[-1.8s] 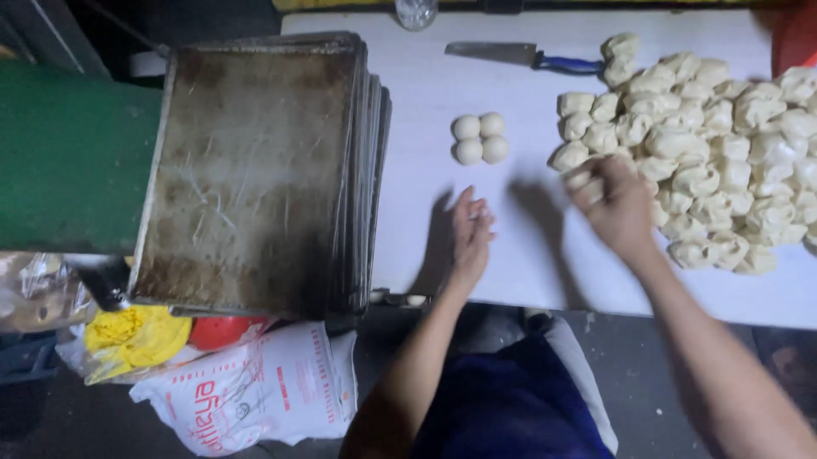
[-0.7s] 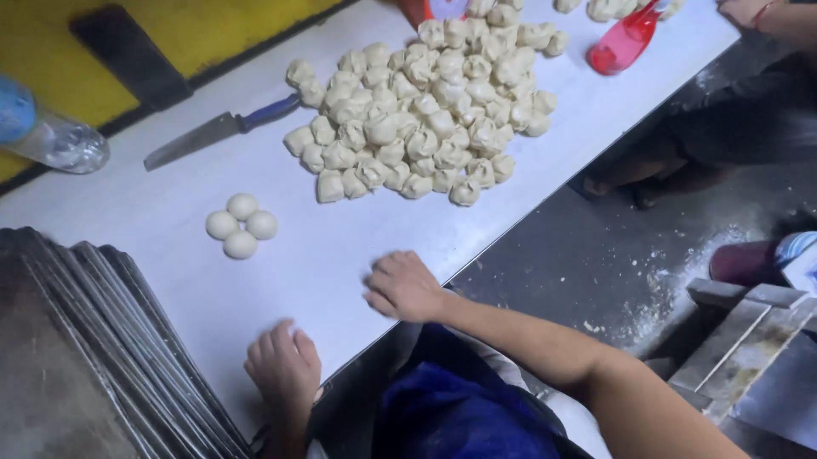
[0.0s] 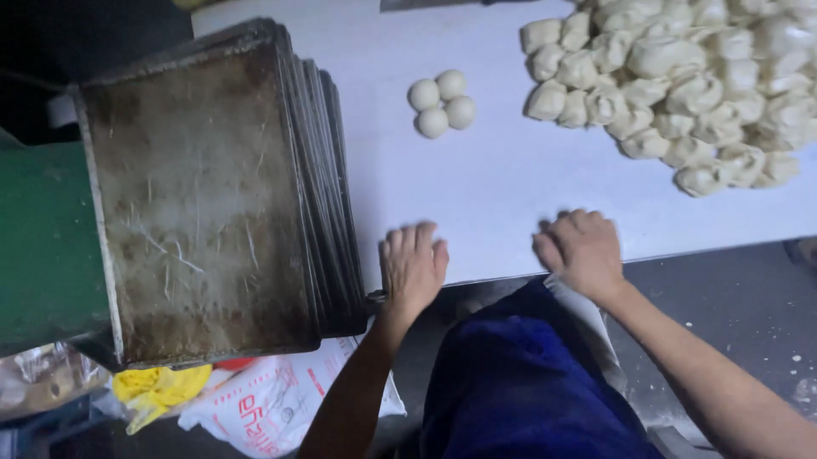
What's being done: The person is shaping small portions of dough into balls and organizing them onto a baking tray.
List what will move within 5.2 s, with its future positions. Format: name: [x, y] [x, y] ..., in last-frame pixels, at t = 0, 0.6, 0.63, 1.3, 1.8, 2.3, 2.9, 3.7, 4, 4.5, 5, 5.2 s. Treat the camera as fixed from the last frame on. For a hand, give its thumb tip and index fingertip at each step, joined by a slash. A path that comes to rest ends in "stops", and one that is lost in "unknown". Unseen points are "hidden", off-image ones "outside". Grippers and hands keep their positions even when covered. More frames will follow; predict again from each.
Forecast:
left hand: [448, 245]/[441, 225] [446, 244]/[446, 227] [441, 251]/[441, 234] [436, 228]/[438, 208] [457, 172]/[453, 160] [448, 165]/[445, 152] [451, 176]/[449, 164] [466, 165]/[461, 153] [440, 224]/[440, 211] [446, 211]/[447, 195] [469, 192]/[466, 176] [450, 223]/[451, 209]
right hand: [533, 237]/[542, 231] [509, 230]/[525, 230] [518, 239]/[534, 238] [506, 217]/[519, 213] [469, 156]/[487, 156] [482, 151]/[500, 155] [494, 167]/[511, 170] [476, 156]/[494, 158] [535, 229]/[547, 228] [513, 223]/[526, 222] [494, 200]/[516, 198] [533, 228]/[553, 228]

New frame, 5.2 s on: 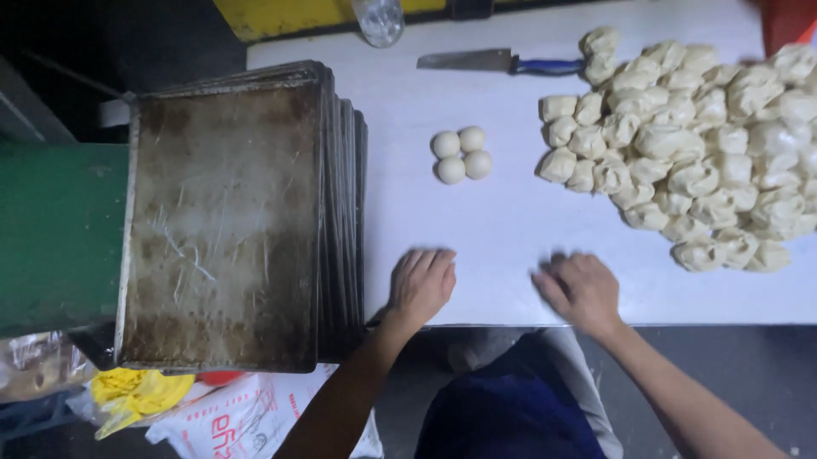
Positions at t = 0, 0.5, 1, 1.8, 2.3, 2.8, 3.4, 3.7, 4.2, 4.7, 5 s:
cluster of smooth dough balls: [461, 154] [461, 154] [461, 154] [461, 154] [462, 165] [295, 178] [127, 147] [136, 143] [151, 143] stops
dough portion: hidden hidden hidden [477, 191] [480, 191] [320, 218] [157, 171] [167, 166] stops
left hand: [457, 264]/[459, 251] [461, 265]/[461, 253] [488, 269]/[483, 255] [461, 207]/[451, 180] [477, 175]/[441, 138] [294, 183]/[272, 140] [15, 82]/[106, 113] [39, 83]/[112, 108] [172, 173]/[116, 102] [303, 182]/[280, 125] [481, 285]/[476, 242]
right hand: [533, 279]/[552, 281] [530, 287]/[545, 287] [504, 264]/[506, 250] [471, 202]/[483, 176] [459, 176]/[475, 130] [282, 205]/[291, 147] [120, 156]/[128, 136] [120, 147]/[155, 109] [351, 198]/[356, 178] [590, 277]/[595, 269] [665, 188]/[677, 158]

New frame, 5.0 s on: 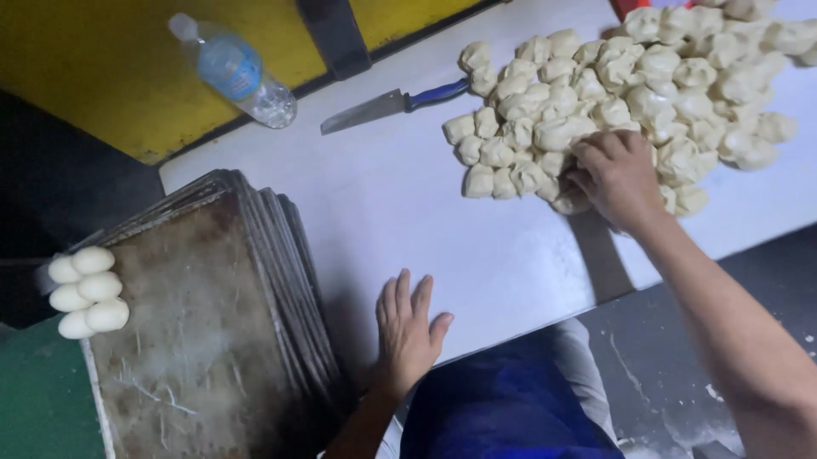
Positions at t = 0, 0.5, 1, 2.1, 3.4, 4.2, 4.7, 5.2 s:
small dough ball: hidden [573, 117] [462, 286] hidden hidden hidden hidden hidden
left hand: [447, 319]/[428, 281] [450, 309]/[431, 282] [390, 299]/[381, 287] [406, 306]/[401, 313] [400, 279]/[392, 286] [402, 274]/[396, 274] [384, 222]/[376, 212] [381, 290]/[371, 280]
right hand: [577, 172]/[575, 144] [557, 137]/[563, 114] [447, 313]/[452, 283] [452, 278]/[462, 269] [416, 270]/[428, 258] [418, 259]/[432, 251] [403, 214]/[420, 212] [451, 252]/[468, 248]

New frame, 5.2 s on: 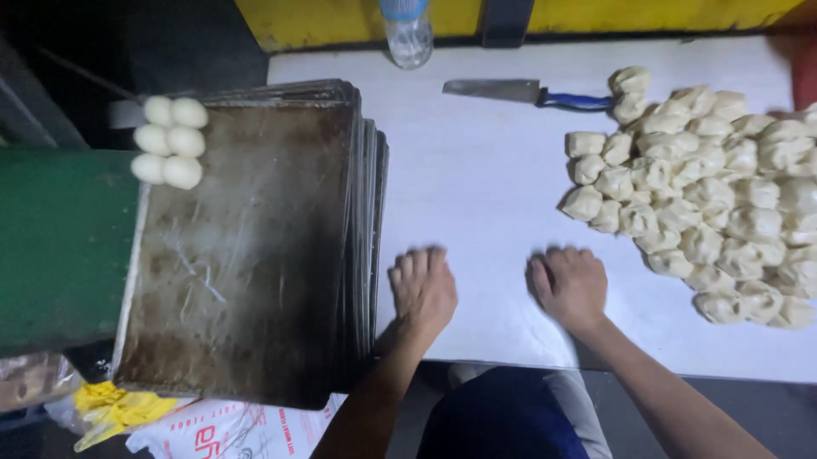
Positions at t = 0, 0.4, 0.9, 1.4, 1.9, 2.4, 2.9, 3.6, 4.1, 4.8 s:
left hand: [449, 272]/[443, 258] [486, 226]/[484, 209] [492, 202]/[490, 187] [461, 257]/[462, 240] [465, 272]/[469, 258] [494, 234]/[491, 220] [514, 211]/[510, 195] [507, 238]/[503, 218] [522, 223]/[522, 206] [495, 272]/[494, 249]
right hand: [531, 266]/[547, 270] [495, 232]/[510, 233] [506, 212]/[522, 218] [535, 253]/[550, 259] [536, 290]/[550, 290] [514, 264]/[533, 263] [517, 243]/[535, 247] [528, 270]/[545, 270] [521, 245]/[538, 251] [542, 303]/[558, 303]

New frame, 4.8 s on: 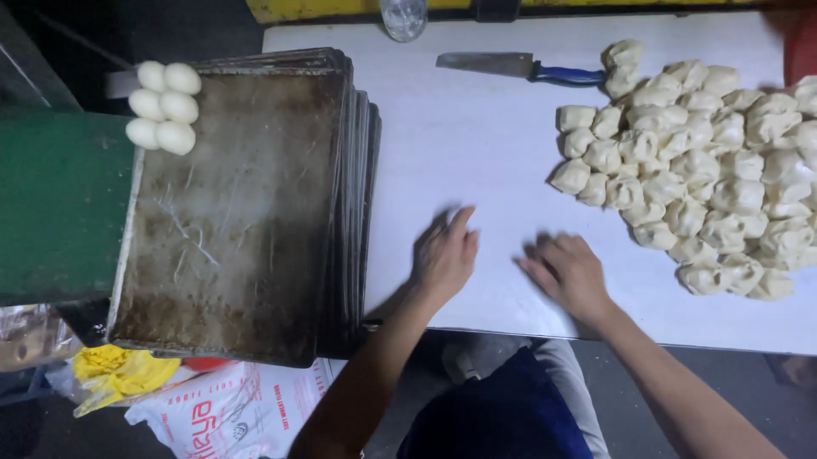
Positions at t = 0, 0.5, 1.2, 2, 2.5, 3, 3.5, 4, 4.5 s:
small dough ball: hidden hidden hidden hidden [511, 272] [501, 271] [519, 249] [526, 253] [526, 253]
small dough ball: hidden hidden hidden hidden [480, 274] [472, 274] [466, 276] [491, 318] [498, 318]
left hand: [476, 224]/[475, 201] [487, 211]/[488, 191] [483, 221]/[486, 211] [497, 243]/[494, 226] [483, 293]/[478, 248] [472, 308]/[453, 241] [481, 285]/[466, 253] [491, 342]/[475, 294] [500, 328]/[492, 309]
right hand: [520, 254]/[536, 254] [508, 241]/[522, 239] [519, 238]/[535, 240] [520, 263]/[525, 251] [498, 290]/[506, 253] [522, 302]/[544, 249] [509, 266]/[514, 233] [499, 308]/[499, 276] [508, 283]/[499, 289]

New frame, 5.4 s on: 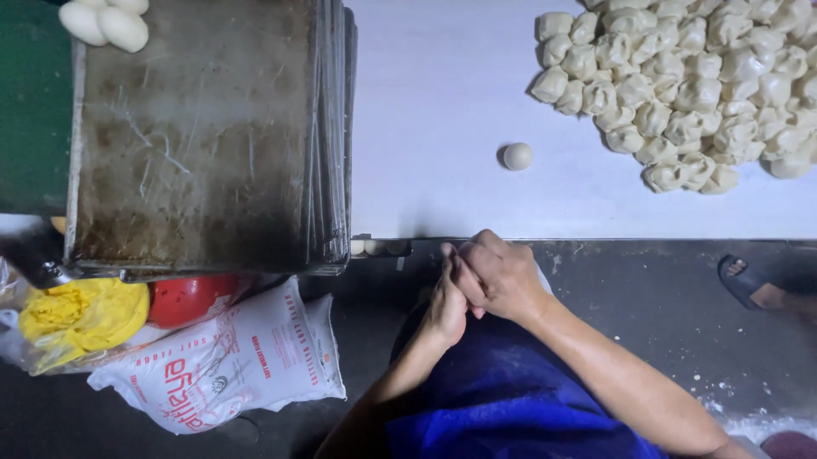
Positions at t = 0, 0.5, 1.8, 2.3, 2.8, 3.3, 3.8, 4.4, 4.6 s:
small dough ball: [517, 157] [517, 157] [537, 181] hidden hidden hidden hidden hidden hidden
small dough ball: [522, 221] [539, 229] [426, 179] hidden hidden hidden hidden hidden hidden
left hand: [447, 253]/[478, 281] [502, 222]/[513, 225] [441, 190]/[433, 163] [452, 138]/[442, 138] [430, 167]/[432, 158] [467, 125]/[466, 114] [454, 120]/[449, 112] [451, 146]/[449, 140] [462, 135]/[458, 127]
right hand: [454, 265]/[460, 261] [523, 200]/[517, 213] [529, 193]/[537, 180] [507, 149]/[521, 150] [515, 196]/[529, 195] [491, 151]/[510, 151] [502, 127]/[515, 124] [521, 154]/[536, 154] [506, 144]/[524, 144]

